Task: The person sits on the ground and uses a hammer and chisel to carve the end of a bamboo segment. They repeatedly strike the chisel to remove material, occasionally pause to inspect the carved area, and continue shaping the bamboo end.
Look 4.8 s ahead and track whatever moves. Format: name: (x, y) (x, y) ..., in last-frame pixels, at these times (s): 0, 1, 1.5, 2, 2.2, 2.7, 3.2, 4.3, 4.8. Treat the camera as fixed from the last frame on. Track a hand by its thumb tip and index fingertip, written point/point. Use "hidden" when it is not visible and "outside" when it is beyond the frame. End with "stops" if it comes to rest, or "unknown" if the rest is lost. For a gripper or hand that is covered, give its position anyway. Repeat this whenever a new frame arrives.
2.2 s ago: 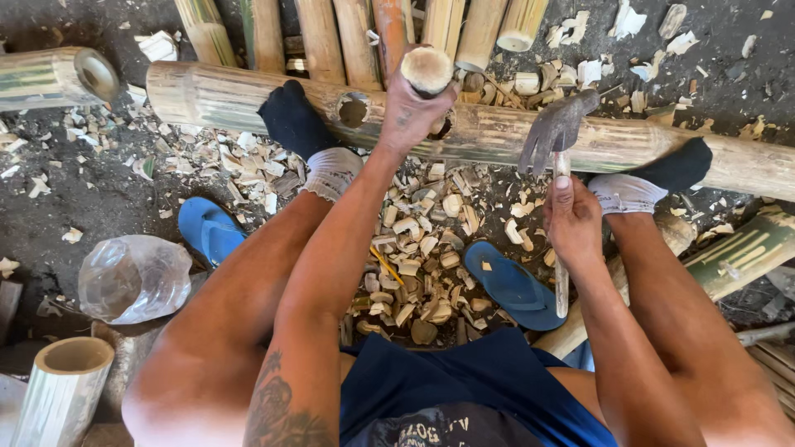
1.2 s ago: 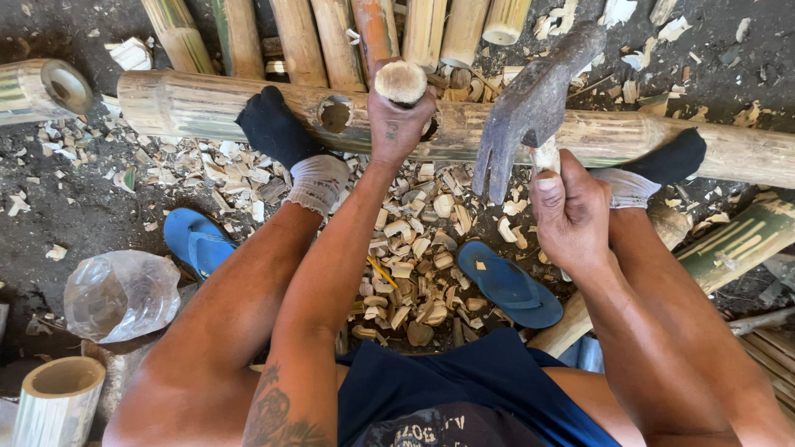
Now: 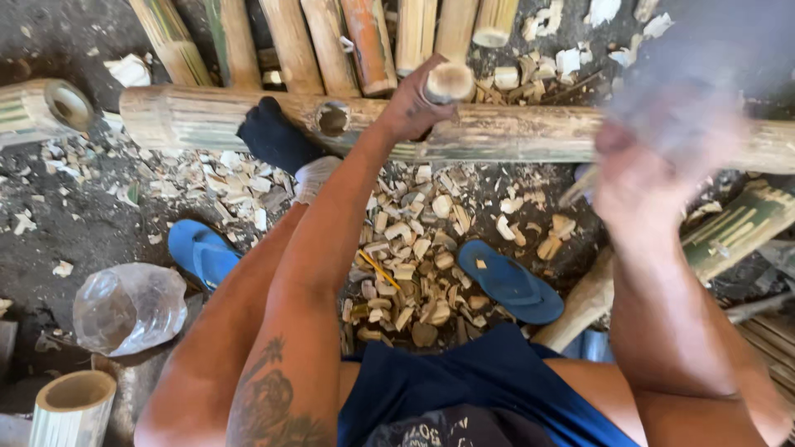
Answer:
claw hammer with wooden handle: (665, 99) (519, 106) (525, 113) (488, 119) (485, 126) (489, 129) (483, 192) (509, 218) (509, 218)
wooden-handled chisel: (442, 92) (439, 114) (419, 167) (433, 167) (439, 138) (427, 167) (442, 161) (460, 146) (498, 168)
long bamboo pole with two holes: (460, 133) (460, 133) (453, 131) (476, 160) (476, 162) (468, 158) (466, 152) (460, 146) (465, 143)
left hand: (461, 114)/(460, 72) (461, 133)/(455, 94) (446, 192)/(435, 170) (458, 169)/(442, 150) (466, 154)/(459, 119) (451, 180)/(442, 152) (455, 180)/(453, 139) (387, 183)/(391, 115) (382, 173)/(390, 102)
right hand: (599, 112)/(585, 82) (499, 97)/(512, 105) (506, 104)/(509, 106) (487, 140)/(499, 132) (478, 142)/(490, 138) (481, 140)/(492, 124) (474, 203)/(490, 177) (504, 89)/(459, 129) (590, 151)/(553, 178)

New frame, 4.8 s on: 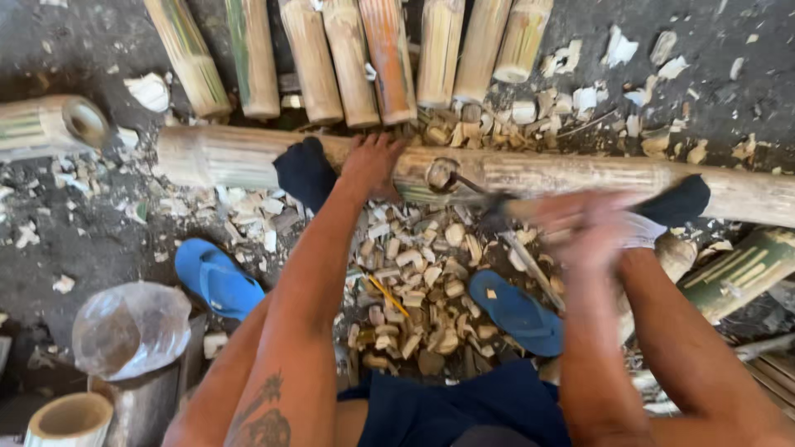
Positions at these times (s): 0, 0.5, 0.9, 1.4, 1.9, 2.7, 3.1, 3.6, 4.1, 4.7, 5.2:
claw hammer with wooden handle: (522, 255) (522, 255) (516, 249) (686, 143) (698, 207) (550, 156) (512, 154) (512, 151) (560, 181) (514, 218) (511, 213)
wooden-handled chisel: (509, 207) (541, 141) (471, 94) (478, 101) (478, 110) (474, 121) (462, 166) (441, 122) (461, 142) (466, 174) (468, 163)
long bamboo pole with two holes: (475, 176) (488, 175) (488, 175) (488, 175) (488, 175) (488, 175) (477, 180) (476, 177) (507, 196) stops
left hand: (392, 202)/(402, 134) (546, 177)/(557, 117) (500, 102)/(489, 62) (508, 103)/(491, 64) (503, 125)/(497, 83) (499, 148)/(484, 94) (486, 191)/(474, 170) (465, 132)/(451, 97) (490, 158)/(477, 122) (486, 204)/(502, 158) (479, 185)/(488, 142)
right hand: (601, 197)/(564, 219) (654, 117)/(598, 136) (506, 255)/(523, 240) (657, 154)/(643, 132) (677, 96)/(670, 94) (536, 159)/(544, 157) (499, 152)/(515, 140) (498, 155)/(511, 153) (543, 171)/(540, 169) (521, 228)/(521, 217) (509, 229)/(511, 214)

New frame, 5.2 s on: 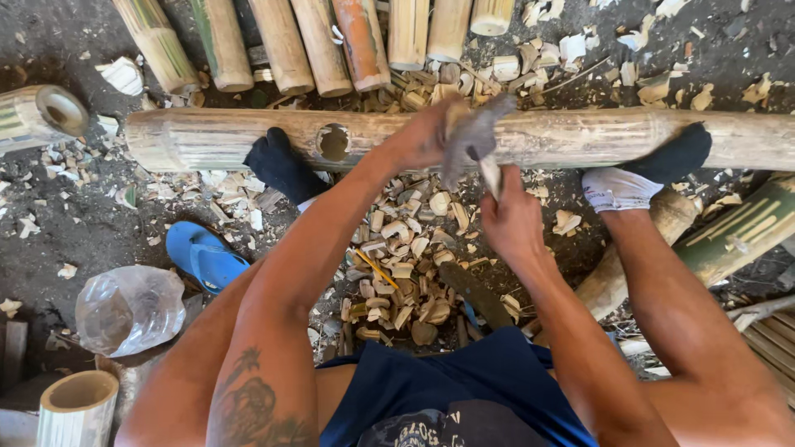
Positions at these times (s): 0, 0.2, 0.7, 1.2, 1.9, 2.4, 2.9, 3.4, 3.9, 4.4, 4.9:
claw hammer with wooden handle: (492, 176) (545, 189) (501, 196) (506, 198) (504, 189) (495, 183) (566, 211) (556, 186) (486, 74) (523, 76) (587, 113)
wooden-handled chisel: (450, 127) (426, 105) (458, 149) (448, 153) (461, 148) (455, 143) (402, 97) (392, 88) (435, 84) (437, 120) (407, 94)
left hand: (462, 150)/(470, 103) (449, 127)/(448, 83) (481, 198)/(495, 153) (457, 171)/(461, 134) (494, 167)/(495, 134) (471, 179)/(481, 123) (438, 118)/(409, 67) (419, 75)/(383, 50) (458, 98)/(436, 62) (459, 142)/(447, 110) (433, 95)/(414, 67)
right hand: (495, 194)/(496, 178) (528, 204)/(537, 194) (505, 213)/(512, 194) (496, 198)/(505, 196) (500, 197)/(507, 192) (501, 199)/(496, 188) (555, 212)/(561, 218) (545, 195)/(551, 195) (488, 96)/(498, 98) (515, 91)/(523, 101) (582, 132)/(577, 133)

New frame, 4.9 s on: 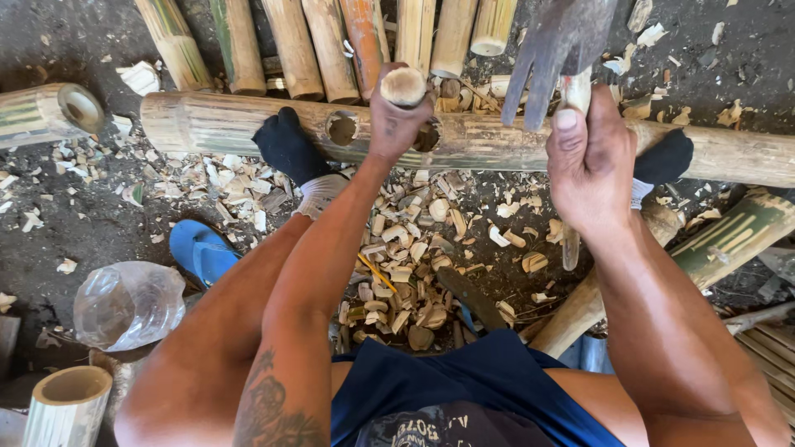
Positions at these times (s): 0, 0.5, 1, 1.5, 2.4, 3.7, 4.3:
claw hammer with wooden handle: (574, 106) (470, 87) (484, 112) (586, 78) (518, 249) (473, 97) (527, 42)
wooden-handled chisel: (406, 97) (431, 95) (439, 169) (423, 100) (442, 255) (429, 92) (432, 95)
left hand: (431, 98)/(413, 72) (453, 97)/(435, 63) (439, 162)/(440, 151) (443, 106)/(430, 84) (451, 274)/(477, 273) (459, 101)/(445, 57) (456, 102)/(444, 72)
right hand: (571, 120)/(565, 125) (474, 100)/(488, 99) (484, 125)/(491, 133) (571, 98)/(559, 95) (489, 237)/(493, 233) (473, 122)/(485, 126) (521, 91)/(530, 78)

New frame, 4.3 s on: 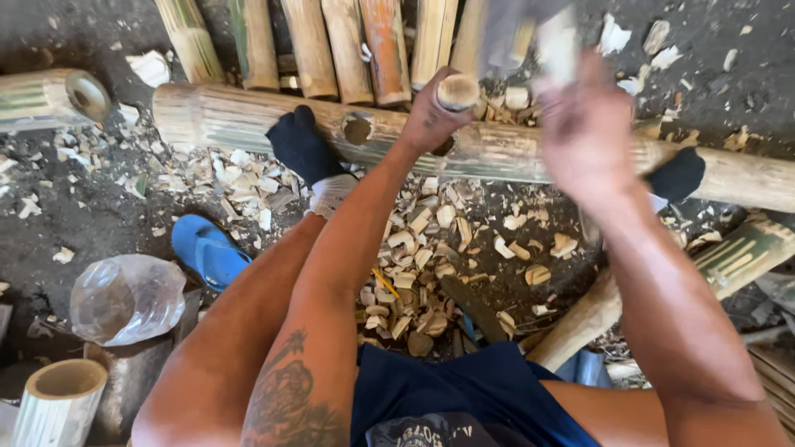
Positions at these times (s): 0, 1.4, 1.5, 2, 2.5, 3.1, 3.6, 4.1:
claw hammer with wooden handle: (559, 56) (559, 62) (599, 69) (514, 70) (657, 45) (543, 200) (464, 221) (464, 221)
wooden-handled chisel: (452, 102) (464, 152) (449, 87) (471, 79) (465, 63) (460, 193) (433, 231) (434, 230)
left hand: (475, 111)/(465, 80) (474, 170)/(488, 139) (482, 108)/(470, 76) (493, 91)/(490, 56) (485, 78)/(464, 28) (457, 209)/(486, 193) (435, 263)/(466, 273) (299, 70)/(286, 54)
right hand: (545, 103)/(554, 91) (549, 82)/(557, 96) (580, 83)/(588, 101) (511, 76)/(535, 78) (635, 44)/(634, 60) (536, 202)/(540, 195) (486, 188)/(484, 191) (330, 89)/(331, 99)

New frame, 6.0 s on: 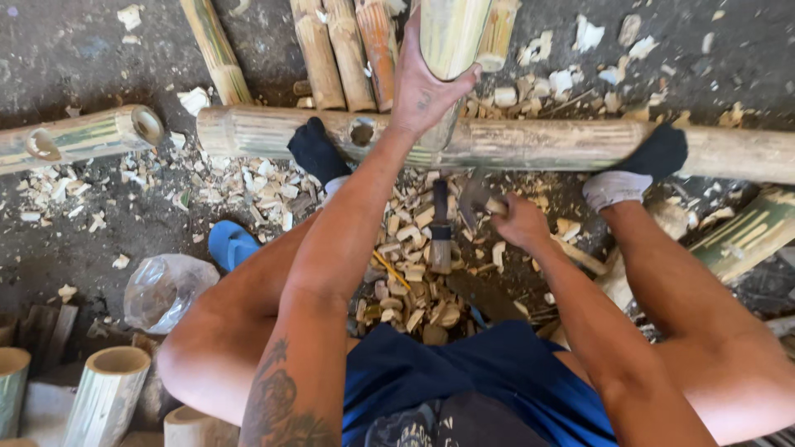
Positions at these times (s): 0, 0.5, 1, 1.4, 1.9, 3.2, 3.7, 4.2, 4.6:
claw hammer with wooden handle: (515, 221) (558, 195) (684, 116) (510, 196) (497, 221) stops
short green-streaked bamboo segment: (447, 56) (454, 47) (451, 60) (449, 78) (458, 113) (463, 126) (407, 78) (311, 82) (277, 26)
left hand: (475, 78)/(428, 10) (482, 70)/outside (487, 57)/outside (478, 102)/(443, 47) (486, 161)/(430, 65) (516, 153)/(490, 67) (419, 137)/(348, 15) (337, 92)/(337, 92) (298, 66)/(285, 81)
right hand: (496, 216)/(503, 203) outside (627, 0)/outside (505, 191)/(510, 183) (534, 104)/(493, 94) (550, 81)/(498, 101) (551, 44)/(431, 45) (370, 126)/(380, 111) (298, 87)/(317, 66)

